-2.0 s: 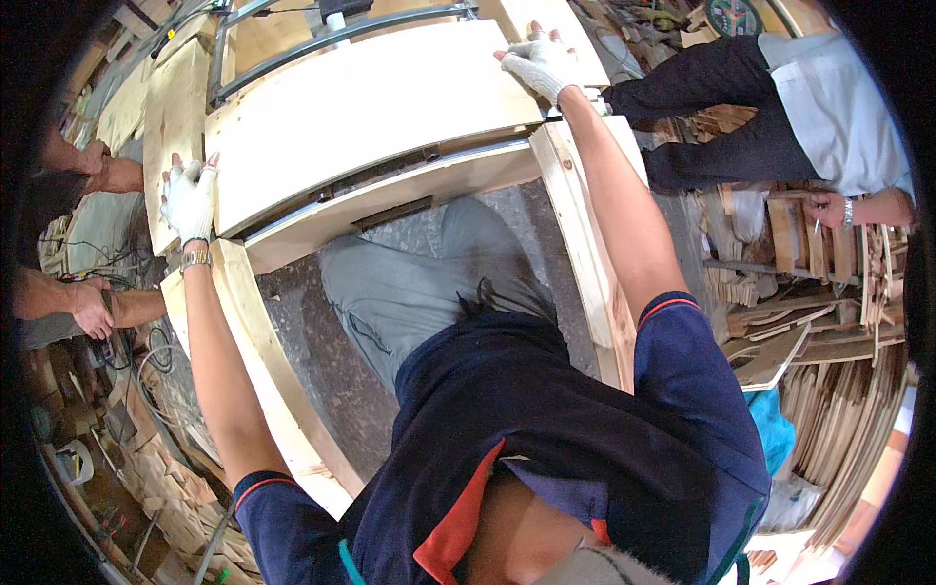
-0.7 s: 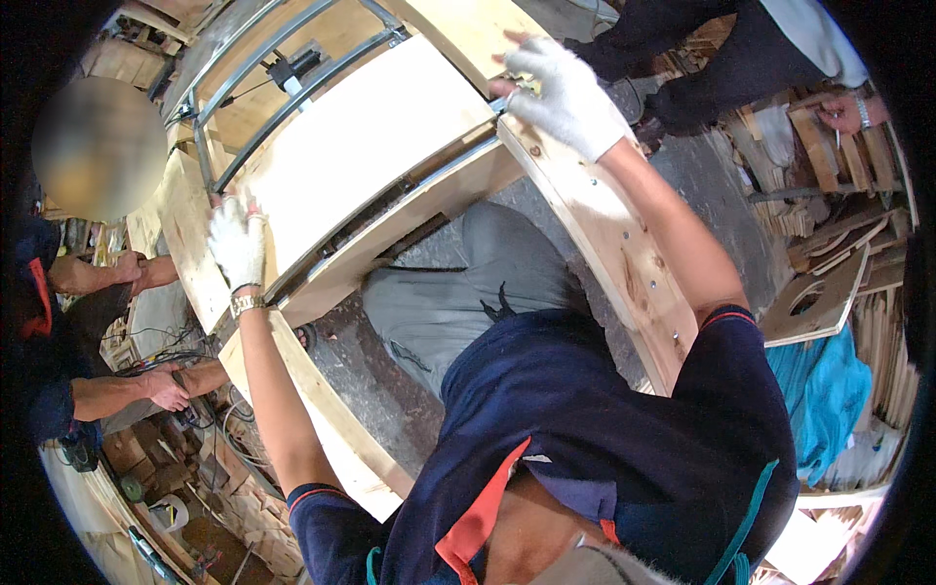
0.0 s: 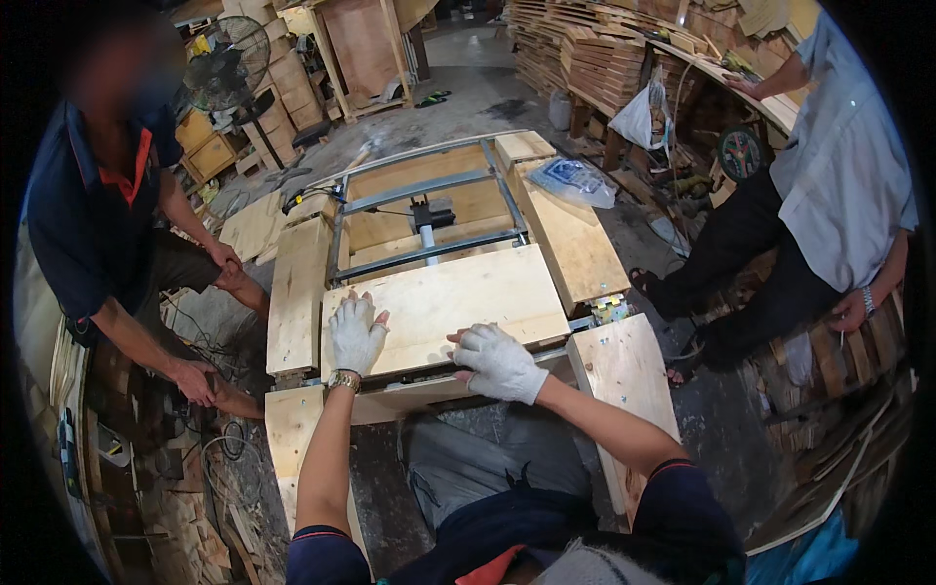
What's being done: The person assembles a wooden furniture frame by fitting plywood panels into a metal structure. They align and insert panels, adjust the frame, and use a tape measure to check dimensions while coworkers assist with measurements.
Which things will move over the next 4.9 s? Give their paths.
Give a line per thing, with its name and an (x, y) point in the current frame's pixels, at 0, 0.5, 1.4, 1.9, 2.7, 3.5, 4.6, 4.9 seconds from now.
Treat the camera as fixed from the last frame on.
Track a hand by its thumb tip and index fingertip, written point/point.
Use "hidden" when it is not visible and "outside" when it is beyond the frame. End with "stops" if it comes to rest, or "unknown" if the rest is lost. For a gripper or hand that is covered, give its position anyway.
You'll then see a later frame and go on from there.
left hand: (384, 318)/(365, 296) (375, 319)/(357, 295) (364, 321)/(354, 295) (344, 334)/(340, 313) (376, 322)/(365, 301) (383, 315)/(368, 295) (379, 317)/(361, 297) (373, 316)/(355, 297)
right hand: (460, 377)/(455, 357) (462, 424)/(462, 418) (474, 435)/(471, 432) (474, 437)/(474, 441) (479, 427)/(484, 410) (480, 419)/(483, 402) (490, 422)/(498, 416) (490, 424)/(497, 417)

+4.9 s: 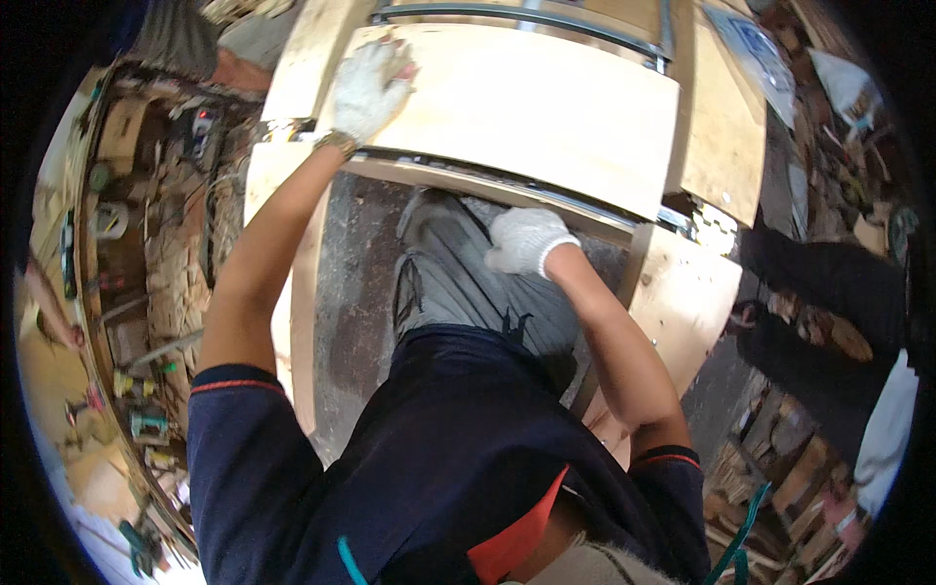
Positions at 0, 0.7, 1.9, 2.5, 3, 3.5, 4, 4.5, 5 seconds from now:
left hand: (412, 70)/(398, 41) (403, 80)/(393, 51) (396, 70)/(378, 69) (387, 69)/(375, 69) (389, 74)/(377, 72) (387, 74)/(372, 75) (378, 80)/(380, 58) (399, 83)/(391, 60) (405, 81)/(393, 70)
right hand: (498, 255)/(513, 247) (489, 254)/(496, 236) (477, 255)/(485, 240) (479, 256)/(479, 247) (477, 262)/(473, 249) (474, 261)/(475, 255) (479, 263)/(480, 258) (489, 262)/(496, 251) (488, 259)/(506, 249)

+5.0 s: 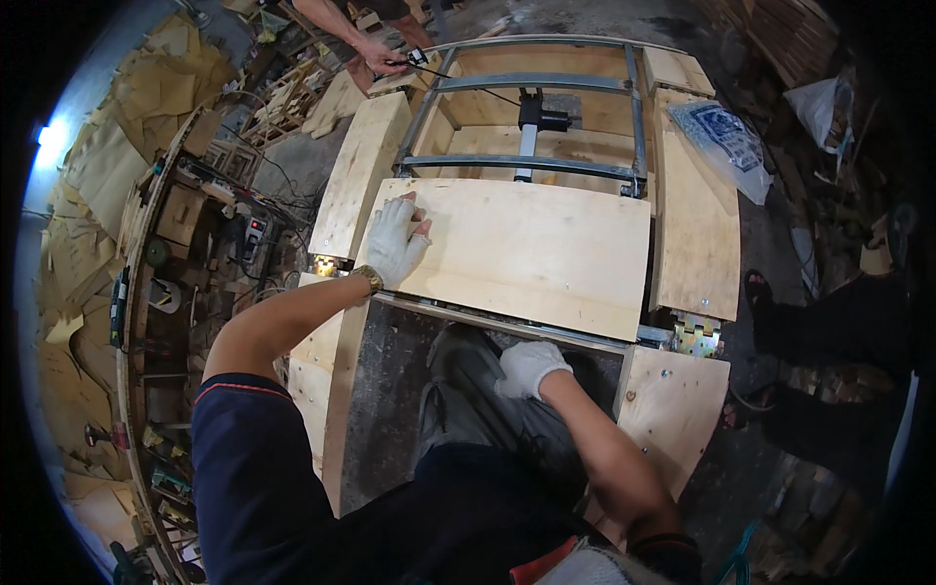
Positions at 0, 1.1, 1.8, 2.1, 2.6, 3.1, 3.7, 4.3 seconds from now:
left hand: (426, 227)/(416, 217) (435, 217)/(419, 211) (435, 215)/(423, 210) (440, 211)/(425, 209) (436, 214)/(422, 211) (434, 215)/(417, 217) (422, 212)/(408, 213) (418, 212)/(402, 213)
right hand: (500, 385)/(518, 376) (516, 379)/(535, 369) (525, 379)/(545, 371) (535, 375)/(553, 367) (526, 379)/(546, 371) (521, 382)/(542, 375) (505, 388)/(519, 376) (503, 385)/(511, 370)

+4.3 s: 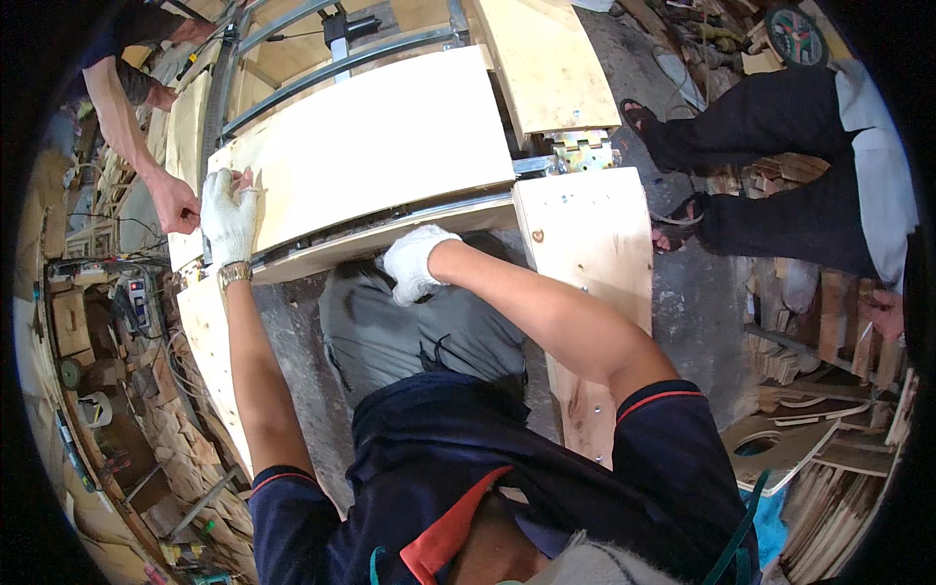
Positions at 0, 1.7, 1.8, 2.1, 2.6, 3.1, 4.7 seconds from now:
right hand: (408, 297)/(410, 280) (421, 295)/(434, 278) (421, 294)/(434, 278) (414, 291)/(428, 271) (417, 292)/(427, 273) (412, 295)/(417, 277) (400, 310)/(401, 288)

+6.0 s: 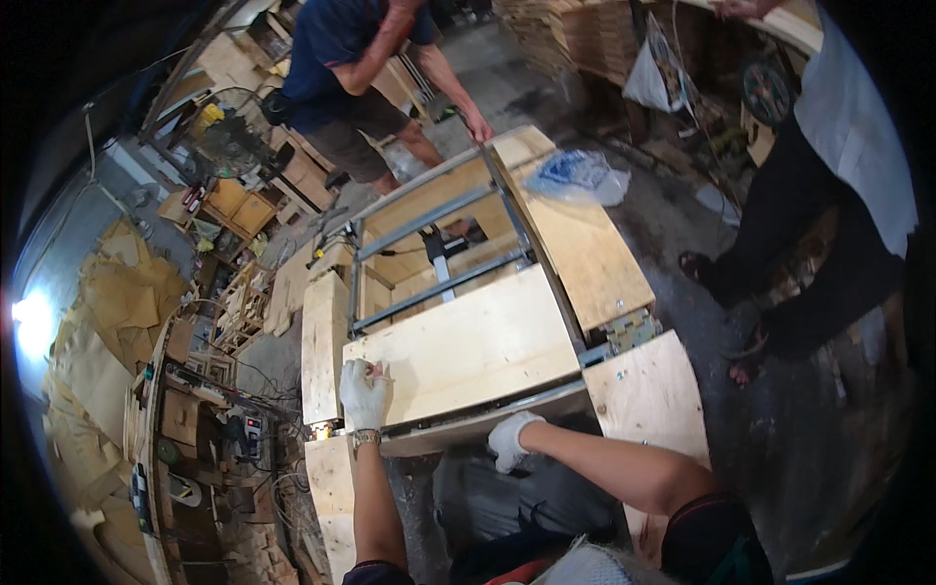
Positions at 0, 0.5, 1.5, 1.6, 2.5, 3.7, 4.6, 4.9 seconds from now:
left hand: (378, 368)/(370, 374) (384, 363)/(373, 369) (380, 362)/(371, 368) (379, 363)/(370, 369) (382, 366)/(372, 369) (384, 362)/(375, 367) (388, 357)/(376, 362) (500, 284)/(502, 271)

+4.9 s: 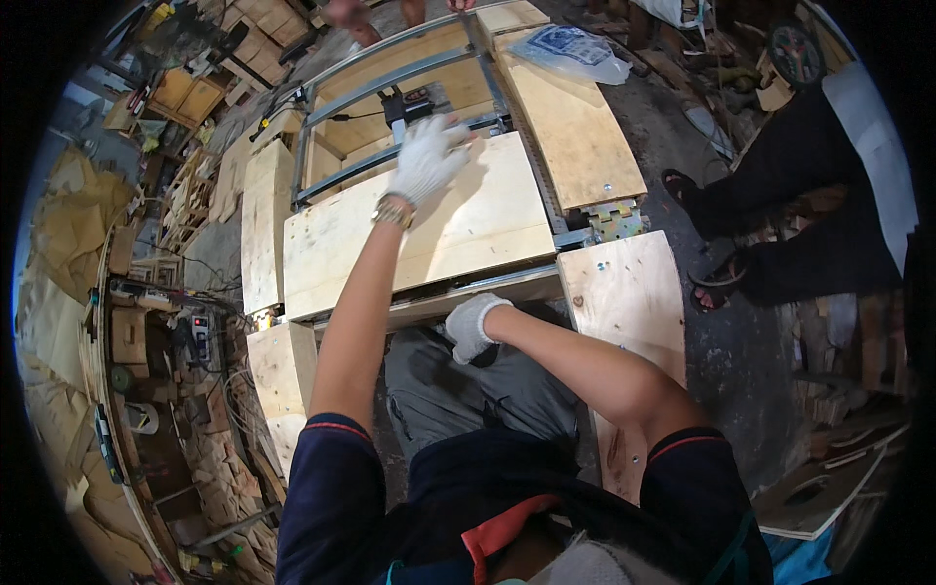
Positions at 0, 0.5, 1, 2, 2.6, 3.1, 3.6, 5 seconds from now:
rectangular pale plywood panel: (420, 222) (420, 222) (424, 224) (378, 234) (269, 395) (292, 409) (310, 422) (289, 409)
left hand: (467, 151)/(470, 137) (485, 137)/(489, 125) (463, 171)/(447, 155) (340, 113)/(332, 108) (231, 335)/(234, 349) (273, 344)/(267, 339) (314, 355)/(307, 366) (487, 137)/(487, 123)

